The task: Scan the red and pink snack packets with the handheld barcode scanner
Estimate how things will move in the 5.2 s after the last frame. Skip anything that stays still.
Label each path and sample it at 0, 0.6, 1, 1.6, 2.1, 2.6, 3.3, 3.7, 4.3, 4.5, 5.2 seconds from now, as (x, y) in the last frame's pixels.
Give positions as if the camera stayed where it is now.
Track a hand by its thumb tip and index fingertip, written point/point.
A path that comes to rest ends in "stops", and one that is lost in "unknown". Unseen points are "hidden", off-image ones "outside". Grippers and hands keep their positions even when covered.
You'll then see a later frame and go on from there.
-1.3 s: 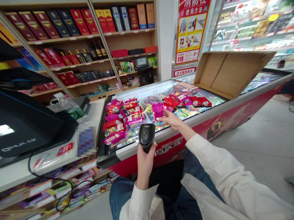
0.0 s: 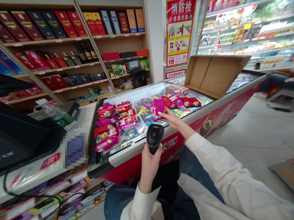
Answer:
black handheld barcode scanner: (154, 136) (148, 139) (145, 142) (146, 141) (146, 139) (146, 139) (145, 138) (145, 139) (140, 141) (137, 144) (140, 139)
pink snack packet: (158, 108) (164, 97) stops
pink snack packet: (128, 122) (128, 122) (127, 123) (141, 114) (143, 113) (148, 112) (147, 113) (149, 112) (151, 109) stops
red snack packet: (126, 114) (126, 114) (126, 114) (126, 114) (126, 114) (126, 114) (126, 114) (126, 114) (126, 114) (125, 116) (140, 114)
left hand: (160, 144)/(156, 145) (154, 146)/(150, 149) (152, 149)/(148, 151) (153, 148)/(149, 150) (154, 145)/(149, 149) (153, 145)/(149, 148) (152, 144)/(148, 147) (151, 146)/(147, 148) (147, 147)/(144, 149) (142, 150)/(140, 152) (148, 145)/(144, 148)
right hand: (157, 113)/(159, 108) (165, 96)/(168, 93) (134, 125)/(128, 116) (145, 116)/(146, 115) (146, 118)/(150, 114) (147, 117)/(150, 114) (145, 115)/(148, 114) (150, 116)/(152, 110) (135, 113)/(133, 105) (124, 114)/(121, 106) (139, 121)/(141, 116)

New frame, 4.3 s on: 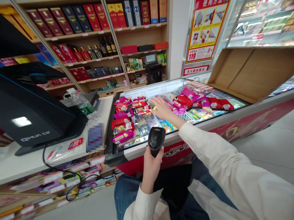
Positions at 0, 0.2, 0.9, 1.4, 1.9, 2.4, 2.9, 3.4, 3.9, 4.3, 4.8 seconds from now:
black handheld barcode scanner: (156, 139) (152, 141) (156, 137) (158, 135) (154, 136) (151, 135) (152, 136) (155, 134) (158, 135) (154, 137) (151, 138)
red snack packet: (143, 110) (141, 111) (157, 111) (159, 115) (169, 103) (169, 105) (169, 106) (169, 106) (169, 106) hidden hidden
red snack packet: hidden hidden (144, 112) (144, 112) (144, 112) (144, 112) (147, 113) (158, 115) (158, 114) (162, 112) (168, 109)
left hand: (163, 147)/(159, 148) (158, 148)/(154, 150) (164, 145)/(159, 147) (166, 143)/(162, 143) (160, 143)/(156, 144) (157, 142)/(155, 142) (158, 142)/(155, 144) (162, 142)/(159, 140) (164, 142)/(162, 142) (162, 144)/(160, 144) (157, 144)/(156, 145)
right hand: (151, 109)/(150, 101) (140, 109)/(138, 101) (155, 118)/(158, 113) (157, 121)/(159, 115) (169, 104)/(171, 100) (154, 107)/(153, 102) (147, 117)/(147, 112) (155, 123)/(155, 113) (155, 122)/(155, 112) (160, 114)/(161, 108) (149, 112)/(147, 103)

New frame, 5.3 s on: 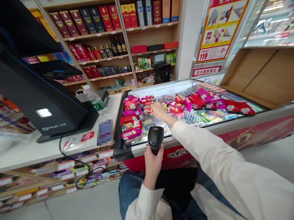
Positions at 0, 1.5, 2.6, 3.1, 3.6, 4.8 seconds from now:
black handheld barcode scanner: (155, 137) (163, 135) (162, 139) (155, 147) (157, 145) (161, 137)
red snack packet: (149, 108) (164, 116) (181, 101) (184, 101) stops
pink snack packet: (131, 133) (131, 133) (131, 133) (131, 133) (144, 120) (163, 109)
left hand: (163, 144)/(161, 145) (171, 142)/(169, 143) (170, 146)/(167, 147) (164, 155)/(162, 154) (165, 153)/(164, 153) (170, 143)/(166, 144)
right hand: (153, 112)/(150, 109) (161, 122)/(162, 117) (182, 99)/(183, 98) (138, 135)/(134, 125) (148, 128)/(149, 122) (166, 116)/(168, 110)

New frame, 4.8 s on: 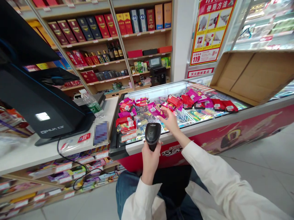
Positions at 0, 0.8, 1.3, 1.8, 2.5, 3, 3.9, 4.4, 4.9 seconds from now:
black handheld barcode scanner: (153, 134) (147, 140) (145, 140) (152, 135) (156, 131) (154, 135) (139, 141) (139, 142) (148, 139)
pink snack packet: (154, 109) (166, 104) stops
red snack packet: (126, 126) (126, 126) (134, 123) (158, 112) (157, 112) (183, 88) (181, 97) stops
red snack packet: (123, 121) (123, 121) (123, 121) (123, 121) (123, 121) (123, 121) (123, 121) (126, 128) (155, 110)
left hand: (160, 140)/(157, 141) (155, 146)/(153, 148) (153, 146)/(151, 148) (160, 141)/(158, 142) (163, 138)/(161, 138) (161, 141)/(159, 143) (146, 146)/(146, 149) (146, 147)/(145, 149) (156, 145)/(153, 147)
right hand: (158, 116)/(160, 110) (138, 125)/(135, 119) (136, 127)/(137, 120) (152, 120)/(155, 113) (153, 120)/(155, 114) (180, 94)/(184, 91) (128, 124)/(127, 118) (128, 132)/(128, 127) (152, 117)/(154, 112)

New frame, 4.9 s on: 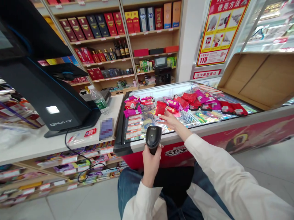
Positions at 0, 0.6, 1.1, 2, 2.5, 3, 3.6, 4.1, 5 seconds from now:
black handheld barcode scanner: (153, 137) (156, 134) (153, 136) (142, 141) (146, 140) (150, 137) (150, 137) (149, 138) (142, 141)
red snack packet: (131, 105) (131, 105) (131, 105) (131, 104) (142, 109) (153, 111) (152, 111) (168, 104) (172, 110)
left hand: (161, 144)/(158, 145) (163, 141)/(160, 143) (160, 143)/(157, 144) (148, 145)/(148, 149) (152, 145)/(152, 148) (158, 142)/(155, 145) (158, 143)/(155, 145) (156, 144)/(152, 145) (149, 146)/(149, 147)
right hand: (157, 116)/(159, 111) (157, 116)/(158, 112) (159, 116)/(162, 110) (130, 105)/(135, 103) (139, 112)/(143, 108) (151, 115)/(153, 113) (151, 115)/(152, 113) (167, 104)/(170, 101) (136, 121)/(135, 115)

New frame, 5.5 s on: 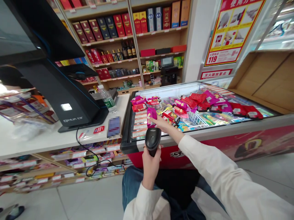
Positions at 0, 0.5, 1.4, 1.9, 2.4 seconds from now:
pink snack packet: (152, 116) (155, 112) (173, 110) (177, 107) (177, 107)
right hand: (146, 118)/(147, 116) (155, 113)/(153, 112) (173, 108)/(176, 106) (151, 106)/(151, 100) (154, 110)/(155, 104)

